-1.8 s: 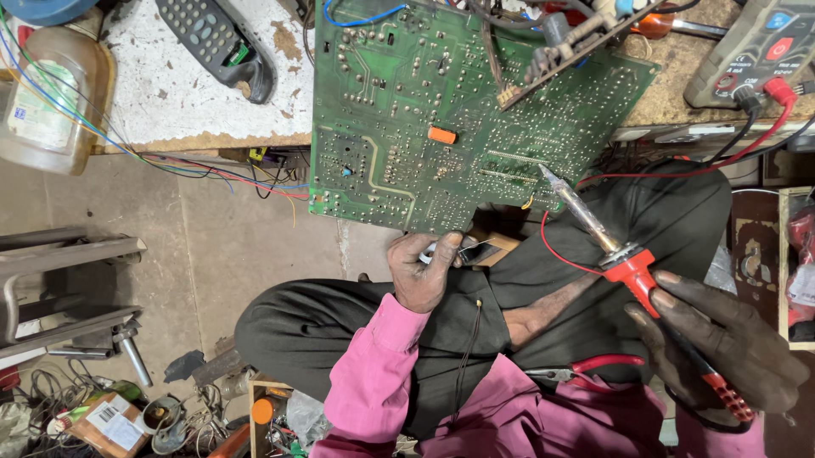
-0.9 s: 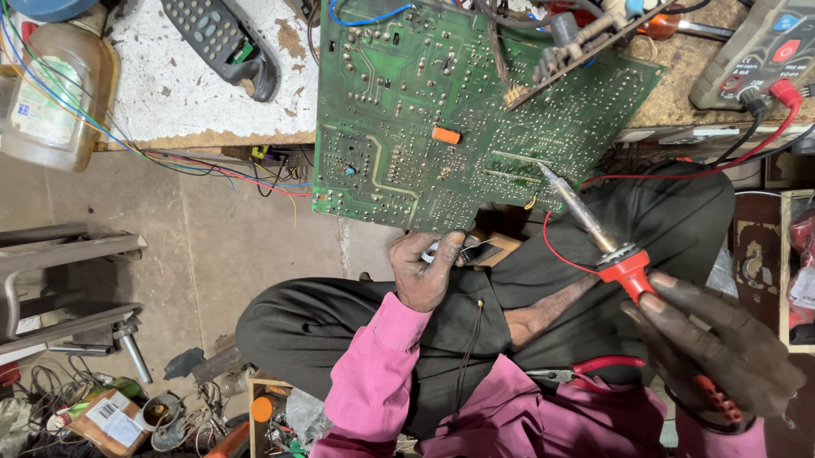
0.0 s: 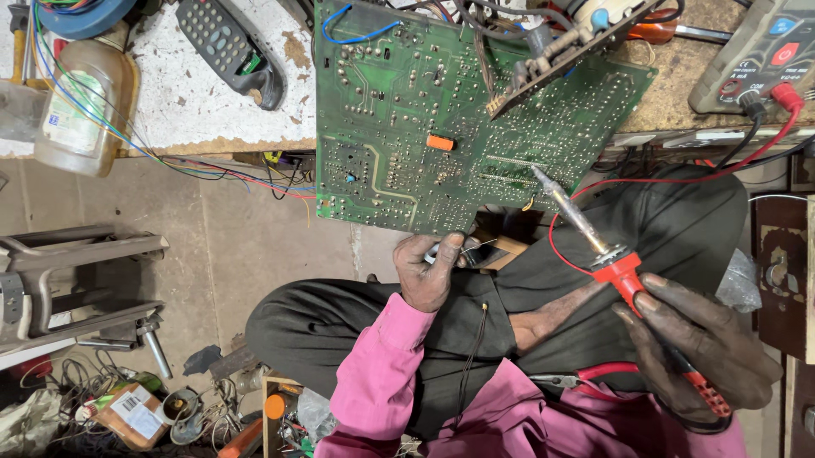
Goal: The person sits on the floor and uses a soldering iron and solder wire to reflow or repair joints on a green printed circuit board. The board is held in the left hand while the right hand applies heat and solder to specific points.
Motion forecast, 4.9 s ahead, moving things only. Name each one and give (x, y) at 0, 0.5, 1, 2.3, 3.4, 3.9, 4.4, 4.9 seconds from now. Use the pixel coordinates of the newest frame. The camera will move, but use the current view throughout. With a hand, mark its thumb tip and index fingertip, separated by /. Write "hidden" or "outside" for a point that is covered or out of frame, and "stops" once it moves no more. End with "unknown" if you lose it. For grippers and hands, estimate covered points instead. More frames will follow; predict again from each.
green printed circuit board: (456, 123) (460, 123) (460, 122) (463, 120) (467, 114) (436, 97) (391, 94) (374, 124)
red and black soldering iron: (620, 272) (624, 272) (622, 271) (620, 271) (624, 266) (723, 264) (750, 246) (697, 243)
small white spool of solder wire: (433, 253) (435, 252) (435, 253) (437, 250) (440, 247) (420, 237) (384, 224) (396, 228)
left hand: (458, 236)/(462, 242) (462, 235)/(466, 242) (462, 235)/(464, 243) (464, 234)/(465, 243) (467, 232)/(469, 237) (441, 214)/(446, 225) (392, 198)/(400, 195) (401, 197)/(417, 201)
right hand: (631, 308)/(650, 298) (640, 309)/(651, 296) (641, 295)/(653, 292) (638, 306)/(648, 294) (631, 298)/(651, 288) (729, 308)/(766, 297) (759, 289)/(792, 287) (702, 286)/(762, 275)

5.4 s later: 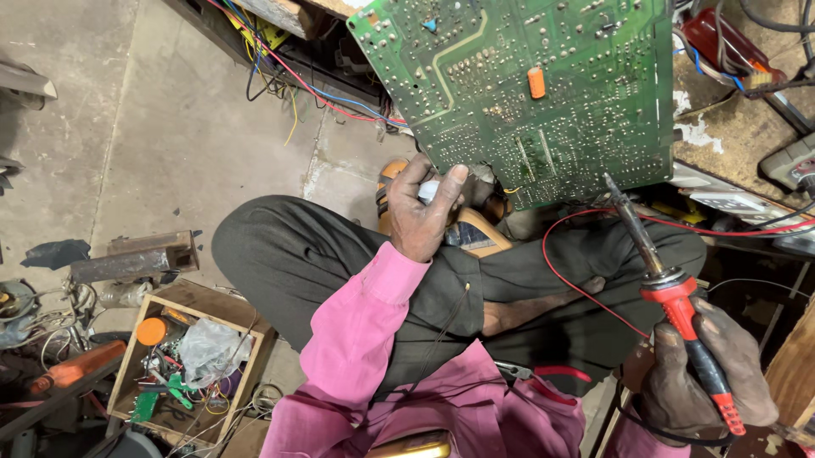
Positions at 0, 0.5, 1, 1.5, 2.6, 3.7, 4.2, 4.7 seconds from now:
red and black soldering iron: (671, 294) (709, 287) (707, 259) (775, 276) outside (797, 247) (780, 255) (778, 256)
small white spool of solder wire: (429, 192) (459, 231) (469, 213) (487, 219) (529, 219) stops
left hand: (463, 170)/(459, 169) (496, 219)/(492, 206) (512, 200)/(504, 185) (532, 202)/(520, 192) (580, 205)/(564, 196) stops
right hand: (663, 332)/(701, 325) (713, 328)/(746, 309) (723, 301)/(758, 286) (797, 323)/outside outside outside (809, 294)/outside (805, 294)/outside

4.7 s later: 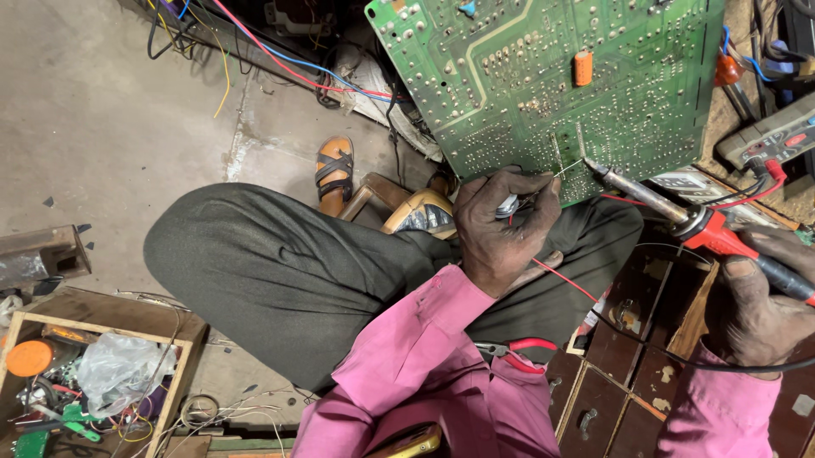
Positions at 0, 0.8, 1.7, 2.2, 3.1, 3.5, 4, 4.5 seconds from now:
red and black soldering iron: (707, 230) (702, 232) (691, 232) (664, 231) (617, 234) (598, 237) (582, 240) (581, 241)
small white spool of solder wire: (507, 205) (504, 206) (499, 204) (491, 205) (477, 204) stops
left hand: (554, 188)/(542, 185) (554, 189)/(540, 187) (545, 190)/(530, 188) (537, 186)/(521, 185) (519, 188)/(505, 190) (515, 188)/(500, 186) (515, 186)/(501, 186) (516, 186)/(504, 179)
right hand: (730, 261)/(752, 246) (724, 264)/(748, 253) (712, 263)/(736, 249) (686, 262)/(708, 254) (638, 264)/(650, 252) (618, 265)/(630, 252) (607, 273)/(618, 261) (599, 273)/(607, 262)

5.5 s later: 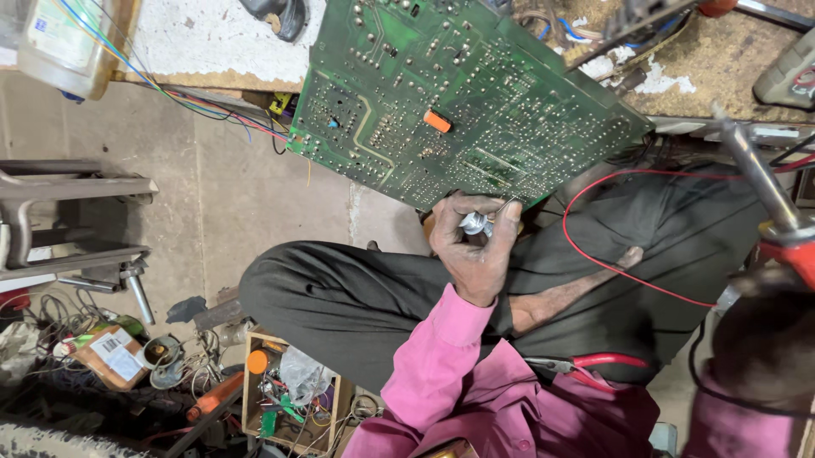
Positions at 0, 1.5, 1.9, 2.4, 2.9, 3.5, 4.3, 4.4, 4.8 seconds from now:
green printed circuit board: (456, 106) (459, 86) (500, 113) (488, 133) (506, 137) (497, 141) stops
red and black soldering iron: (792, 248) (694, 136) (721, 130) (628, 267) (587, 260) (699, 259) (603, 253) stops
small white spool of solder wire: (474, 224) (314, 213) (374, 212) (380, 212) stops
left hand: (514, 206)/(495, 208) (323, 185)/(285, 146) (387, 189)/(366, 149) (409, 199)/(388, 167) (419, 195)/(400, 164) (414, 194)/(397, 171) stops
right hand: outside/(788, 261) (576, 146)/(605, 121) (622, 139)/(664, 108) (615, 284)/(642, 257) (585, 284)/(611, 260) (683, 275)/(685, 257) (602, 278)/(626, 256) stops

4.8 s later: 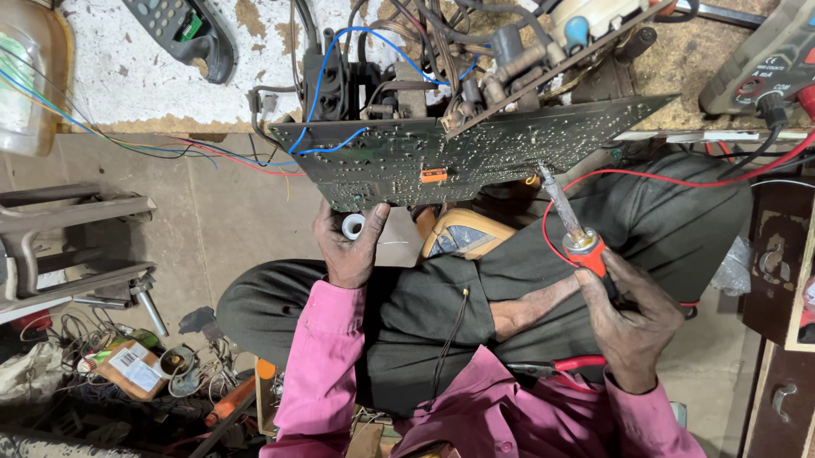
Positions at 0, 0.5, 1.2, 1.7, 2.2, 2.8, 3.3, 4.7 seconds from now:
red and black soldering iron: (586, 251) (604, 233) (595, 238) (596, 237) (594, 238) (594, 238) (594, 237) (580, 245)
right hand: (582, 274)/(609, 254) (603, 255)/(629, 235) (594, 260)/(618, 238) (594, 259)/(620, 235) (594, 260)/(619, 235) (593, 259)/(620, 234) (594, 257)/(619, 233) (583, 265)/(602, 246)

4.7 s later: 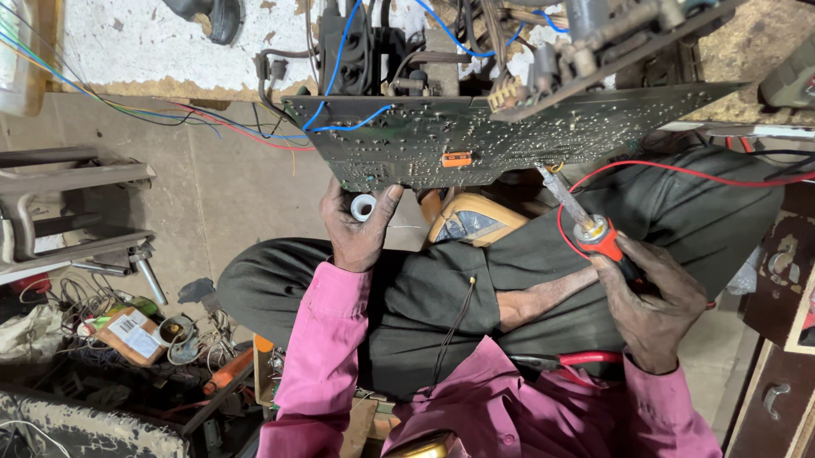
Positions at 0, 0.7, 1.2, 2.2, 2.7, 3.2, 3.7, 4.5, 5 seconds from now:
green printed circuit board: (478, 140) (477, 117) (484, 112) stops
red and black soldering iron: (597, 238) (621, 268) (613, 254) (626, 246) (625, 249) (627, 249) (631, 247) (628, 247) (628, 259)
small white spool of solder wire: (364, 207) (349, 224) (352, 223) stops
left hand: (397, 188)/(379, 169) (379, 206)/(367, 191) (385, 201)/(374, 187) stops
right hand: (599, 259)/(622, 241) (618, 296)/(652, 276) (609, 280)/(643, 254) (631, 272)/(656, 251) (627, 274)/(656, 254) (632, 276)/(660, 255) (638, 276)/(666, 255) (630, 275)/(660, 255) (632, 283)/(663, 258)

